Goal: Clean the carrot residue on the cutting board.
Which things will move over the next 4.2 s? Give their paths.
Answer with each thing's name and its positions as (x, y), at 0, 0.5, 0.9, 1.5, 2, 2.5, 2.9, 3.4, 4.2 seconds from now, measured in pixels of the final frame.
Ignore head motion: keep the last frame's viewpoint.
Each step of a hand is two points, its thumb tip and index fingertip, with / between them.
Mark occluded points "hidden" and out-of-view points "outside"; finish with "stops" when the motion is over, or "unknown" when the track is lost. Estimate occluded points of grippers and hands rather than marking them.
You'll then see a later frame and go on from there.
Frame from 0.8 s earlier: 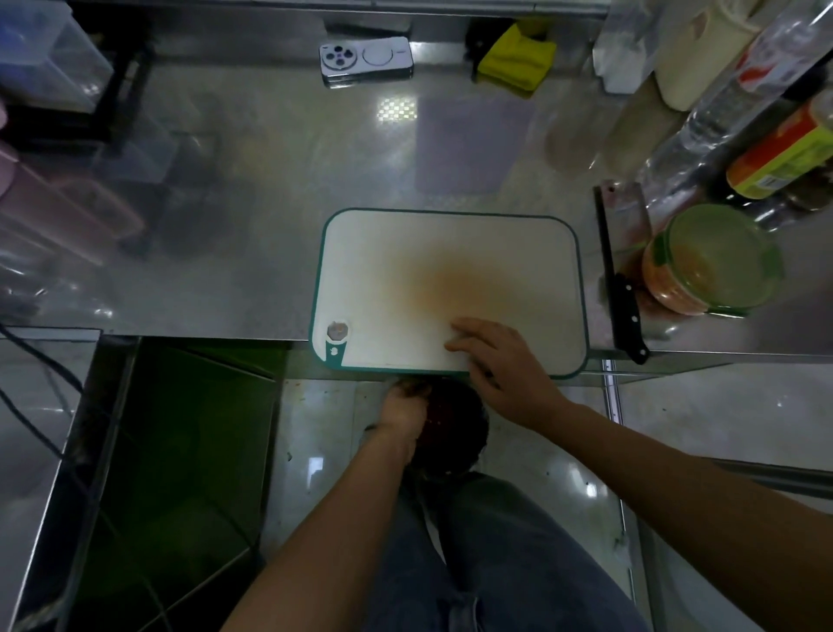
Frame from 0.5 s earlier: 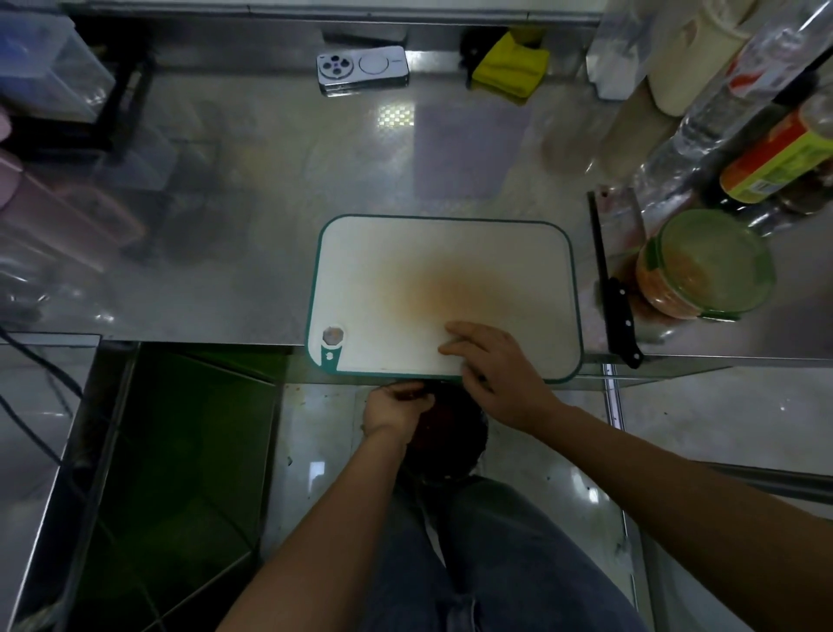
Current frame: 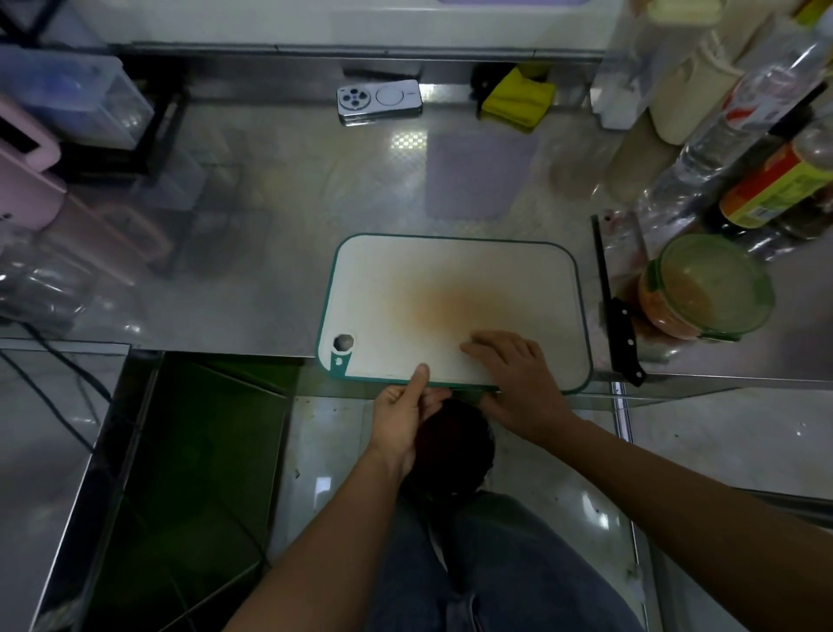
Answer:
white cutting board with green rim: (454, 311) (466, 251) (465, 232) (476, 223) (485, 214) (469, 233) (466, 244) (464, 262) (473, 263)
left hand: (428, 368)/(441, 381) (428, 303)/(432, 306) (422, 300)/(427, 289) (420, 288)/(430, 283) (380, 272)/(391, 274) (390, 274)/(386, 267) (379, 289)/(378, 280) (374, 312)/(374, 300) (380, 322)/(378, 325)
right hand: (480, 394)/(468, 345) (502, 318)/(506, 297) (508, 293)/(501, 280) (502, 275)/(493, 292) (515, 259)/(519, 256) (518, 278)/(497, 307) (447, 301)/(436, 288) (427, 338)/(432, 330) (460, 328)/(469, 329)

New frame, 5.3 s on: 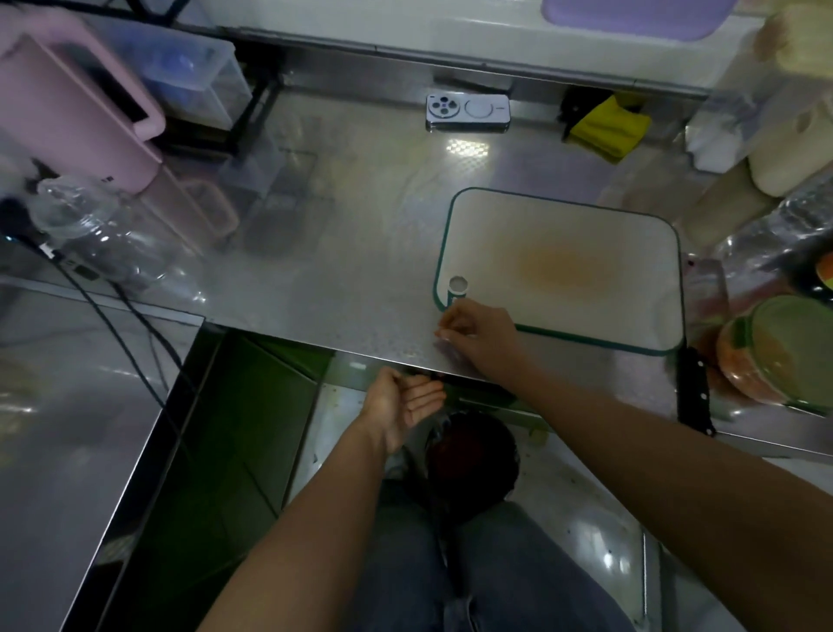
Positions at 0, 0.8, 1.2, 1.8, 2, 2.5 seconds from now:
left hand: (400, 378)/(431, 385) (388, 378)/(422, 367) (393, 379)/(426, 366) (456, 407)/(479, 421) (487, 425)/(502, 435) (501, 358)/(497, 347)
right hand: (442, 333)/(446, 329) (428, 361)/(415, 355) (421, 360)/(409, 354) (504, 424)/(500, 419) (518, 438)/(509, 418) (555, 352)/(560, 335)

